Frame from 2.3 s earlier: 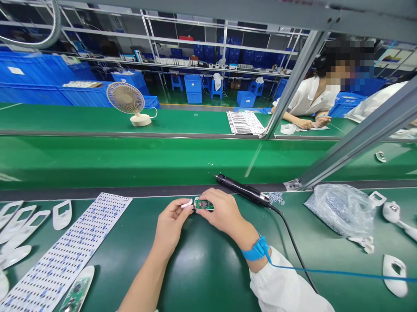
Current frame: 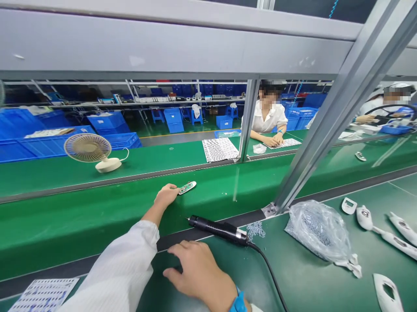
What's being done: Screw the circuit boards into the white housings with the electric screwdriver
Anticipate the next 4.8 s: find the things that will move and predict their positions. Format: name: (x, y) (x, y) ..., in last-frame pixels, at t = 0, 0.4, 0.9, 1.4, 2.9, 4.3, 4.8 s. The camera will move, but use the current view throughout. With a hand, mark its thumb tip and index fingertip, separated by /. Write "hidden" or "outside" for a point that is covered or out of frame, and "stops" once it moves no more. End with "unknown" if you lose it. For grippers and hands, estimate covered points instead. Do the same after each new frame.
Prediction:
white housing with green circuit board: (186, 187) (208, 207) stops
black electric screwdriver: (218, 229) (224, 233) (270, 241) (360, 246) (257, 235) hidden hidden
left hand: (182, 188)/(177, 187) (216, 241)/(221, 229) (245, 248)/(252, 227) outside (215, 266)/(219, 264) (205, 272)/(210, 260) (123, 230)/(128, 225)
right hand: (164, 275)/(168, 255) (169, 289)/(172, 269) (255, 258)/(251, 220) (361, 243)/(328, 226) (271, 223)/(260, 225) unknown

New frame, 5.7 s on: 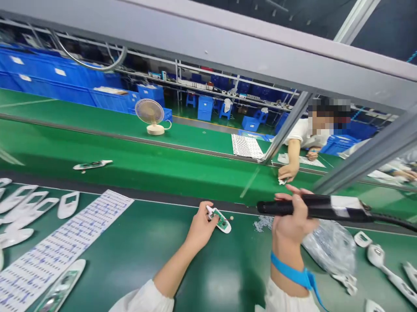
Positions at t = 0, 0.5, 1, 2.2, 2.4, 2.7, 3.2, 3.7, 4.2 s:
black electric screwdriver: (313, 207) (258, 195) (254, 196) (290, 197) (290, 196) (285, 196) (287, 197) (286, 197) (294, 200)
white housing with green circuit board: (220, 219) (227, 216) (225, 217) (234, 172) (232, 169) (256, 173) stops
left hand: (219, 215)/(215, 206) (226, 225)/(226, 218) (226, 225)/(227, 222) (227, 175)/(223, 172) (227, 170)/(222, 167) (243, 205)/(243, 203) (249, 223)/(251, 223) (249, 226)/(248, 221) (221, 195)/(220, 192)
right hand: (295, 194)/(300, 192) (245, 195)/(248, 189) (240, 195)/(244, 192) (279, 188)/(279, 191) (279, 187)/(278, 189) (274, 188)/(274, 190) (278, 191)/(277, 190) (276, 191)/(276, 189) (284, 193)/(283, 192)

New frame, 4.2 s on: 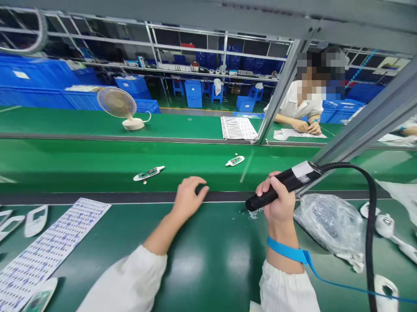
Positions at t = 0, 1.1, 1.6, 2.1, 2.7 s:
black electric screwdriver: (284, 185) (268, 185) (235, 190) (229, 191) (222, 192)
white housing with green circuit board: (149, 173) (203, 232) (187, 234) (182, 232) (187, 230)
left hand: (205, 187)/(205, 184) (204, 211)/(199, 215) (214, 231)/(208, 222) stops
right hand: (272, 178)/(272, 176) (257, 178)/(257, 176) (216, 190)/(220, 186) (207, 194)/(212, 189) (201, 195)/(209, 194)

